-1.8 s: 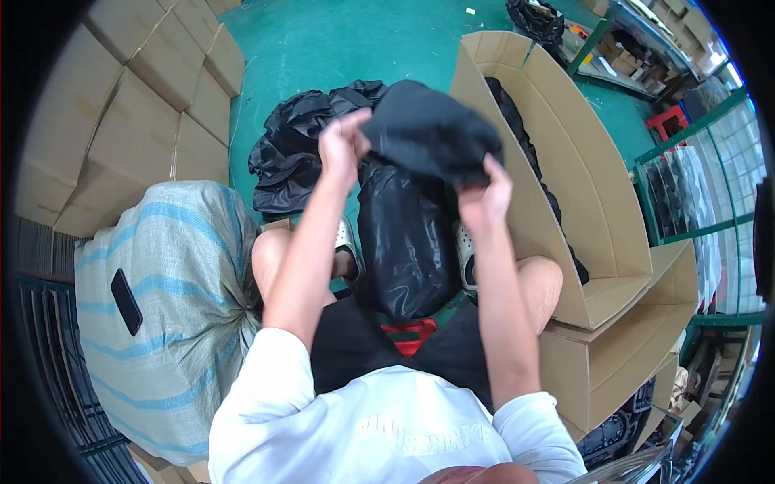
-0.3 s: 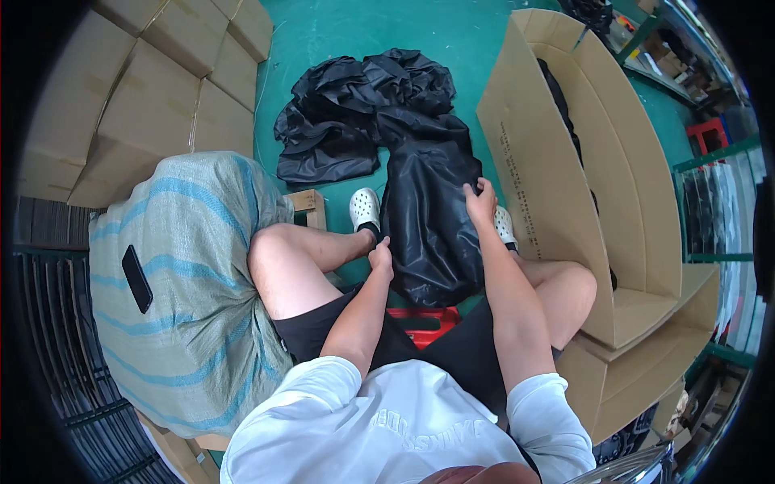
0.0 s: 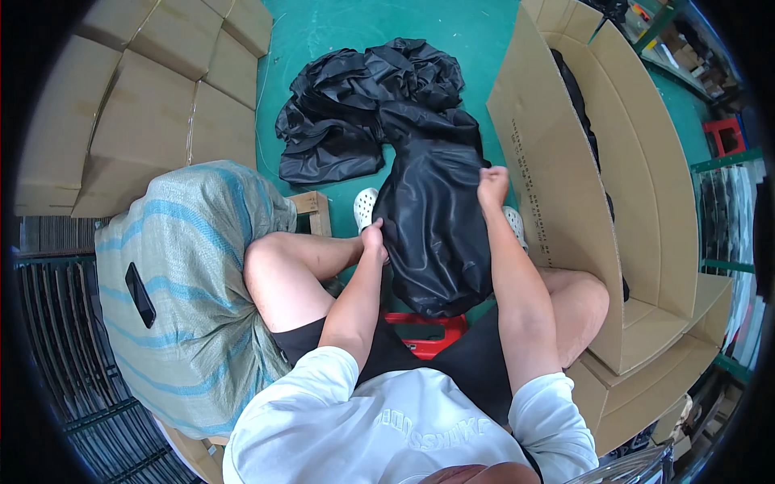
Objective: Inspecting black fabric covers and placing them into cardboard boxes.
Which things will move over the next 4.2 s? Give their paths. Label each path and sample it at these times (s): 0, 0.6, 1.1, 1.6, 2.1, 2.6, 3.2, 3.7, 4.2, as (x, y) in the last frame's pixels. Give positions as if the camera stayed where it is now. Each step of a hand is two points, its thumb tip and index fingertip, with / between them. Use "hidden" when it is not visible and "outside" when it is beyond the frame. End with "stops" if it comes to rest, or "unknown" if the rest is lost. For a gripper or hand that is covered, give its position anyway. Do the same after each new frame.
left hand: (381, 217)/(386, 220) (392, 234)/(396, 241) (399, 235)/(400, 242) (400, 168)/(384, 161) (392, 169)/(397, 176) (399, 235)/(397, 245) (418, 302)/(416, 296) (406, 300)/(404, 301) (391, 286)/(400, 277)
right hand: (484, 168)/(487, 174) (505, 216)/(509, 222) (507, 236)/(510, 242) (510, 210)/(508, 215) (496, 231)/(494, 239) (496, 252)/(498, 252) (484, 295)/(482, 295) (477, 293)/(476, 292) (482, 297)/(479, 295)

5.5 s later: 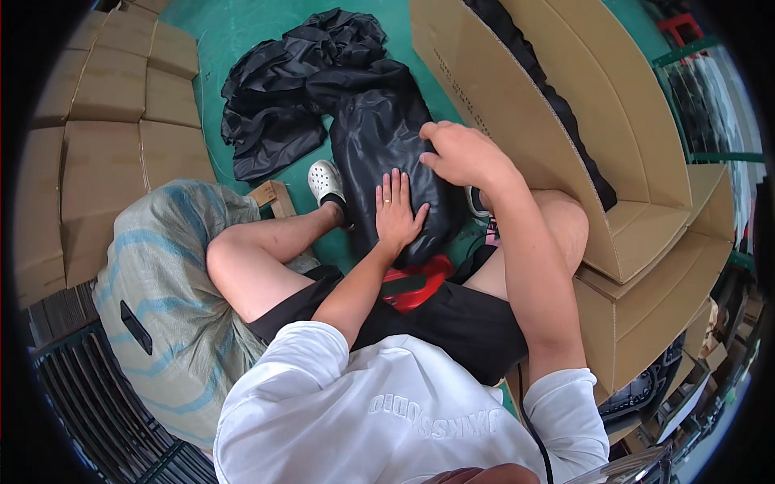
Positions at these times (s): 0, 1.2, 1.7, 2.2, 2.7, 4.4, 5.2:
black fabric cover: (361, 82) (361, 82) (378, 86) (369, 67) outside (357, 90) (300, 99)
left hand: (427, 205)/(404, 174) (408, 90)/(390, 103) (368, 89)/(366, 89) (346, 62)/(341, 59) (284, 31)/(293, 44) (304, 74)/(357, 67) (247, 72)/(271, 25)
right hand: (427, 157)/(428, 137) (431, 151)/(436, 134) (409, 158)/(414, 142) (396, 151)/(401, 137) (377, 87)/(408, 59) (529, 106)/(477, 53) (460, 125)/(436, 96)

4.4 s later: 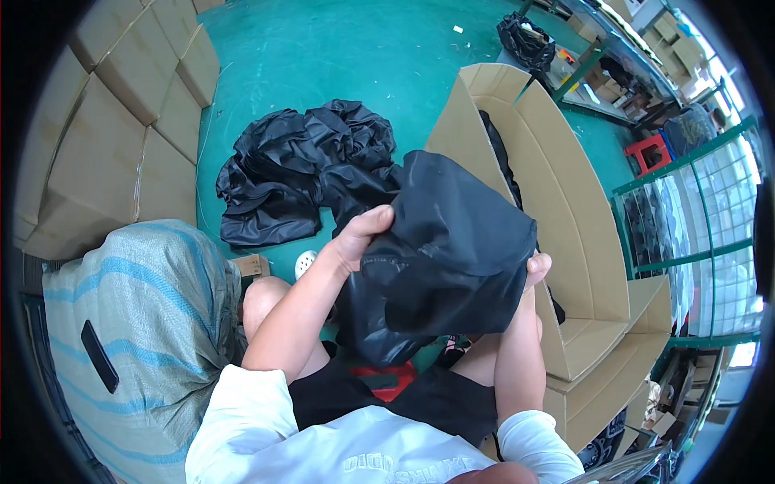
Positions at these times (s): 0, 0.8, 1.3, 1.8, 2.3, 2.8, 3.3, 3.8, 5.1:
black fabric cover: (446, 248) (405, 241) (417, 243) (453, 226) (424, 244) (413, 402) (395, 317) (388, 278) (374, 272)
left hand: (385, 202)/(422, 209) (347, 182)/(366, 137) (350, 165)/(372, 149) (336, 175)/(394, 176) (346, 224)/(382, 160) (328, 390)/(350, 342) (352, 253)/(356, 238) (348, 208)/(349, 202) (335, 281)/(338, 284)
right hand: (532, 266)/(507, 221) (485, 275)/(466, 245) (508, 251)/(484, 230) (536, 221)/(515, 201) (521, 256)/(491, 229) (507, 376)/(494, 371) (442, 272)/(436, 274) (417, 206)/(419, 216) (423, 300)/(428, 302)

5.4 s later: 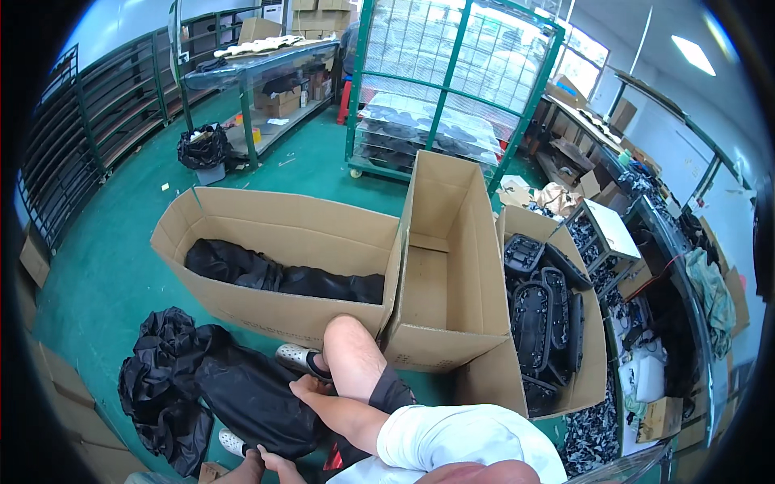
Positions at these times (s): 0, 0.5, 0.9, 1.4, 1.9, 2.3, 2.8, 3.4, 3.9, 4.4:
black fabric cover: (257, 399) (251, 391) (239, 391) (233, 389) (259, 401) (263, 399) (267, 407) (252, 398) (260, 407) (271, 401)
left hand: (257, 441)/(265, 441) (281, 443)/(275, 442) (238, 430)/(232, 424) (260, 433)/(252, 425) (276, 443)/(279, 443) (287, 452)/(296, 454) (286, 460)/(301, 458) (278, 433)/(276, 426) (303, 467)/(306, 462) (300, 461)/(300, 455)
right hand: (295, 384)/(306, 381) (293, 400)/(292, 391) (267, 400)/(259, 394) (256, 383)/(255, 383) (304, 394)/(307, 394) (327, 389)/(333, 387) (334, 397)/(335, 398) (305, 392)/(301, 383) (333, 409)/(336, 417) (324, 392)/(330, 393)

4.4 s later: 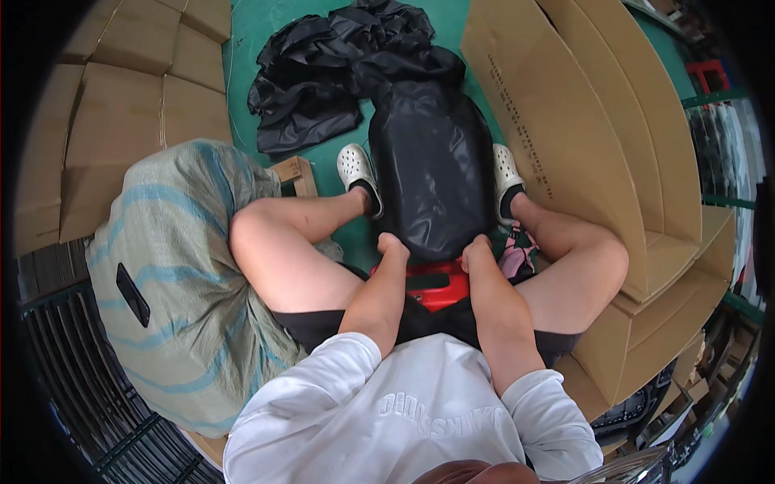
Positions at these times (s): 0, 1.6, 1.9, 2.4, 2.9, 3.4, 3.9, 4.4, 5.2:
black fabric cover: hidden (402, 65) (402, 65) (402, 65) (402, 65) (407, 86) (414, 86) (401, 26) (373, 142)
left hand: (385, 235)/(390, 229) (439, 134)/(427, 105) unknown
right hand: (480, 216)/(480, 221) (446, 138)/(450, 115) stops

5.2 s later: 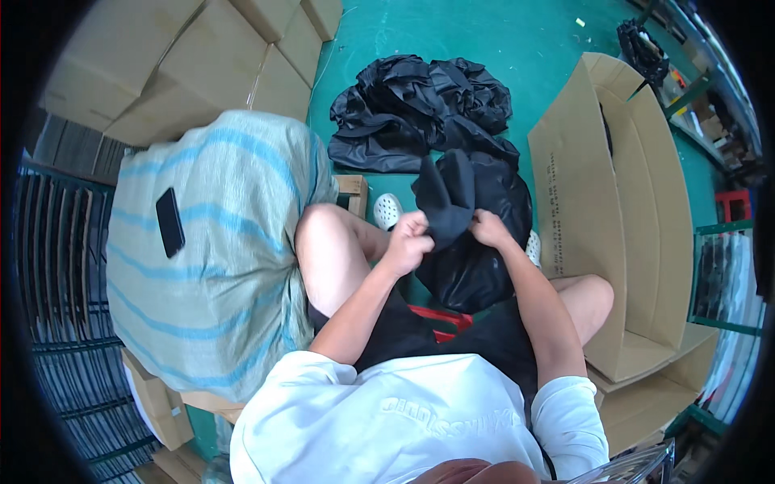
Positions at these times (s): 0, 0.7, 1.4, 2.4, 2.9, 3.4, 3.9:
black fabric cover: (446, 197) (467, 246) (398, 237) (446, 247) (463, 294) (484, 252) (487, 261)
left hand: (426, 242)/(423, 238) (402, 232)/(424, 238) (406, 224)/(397, 200) (480, 248)/(479, 235) (421, 193)/(488, 243) (420, 262)/(447, 246) (409, 235)/(438, 209)
right hand: (466, 222)/(471, 218) (501, 268)/(477, 239) (472, 252)/(470, 205) (516, 253)/(479, 219) (471, 264)/(462, 258) (550, 195)/(546, 204) (590, 238)/(583, 237)

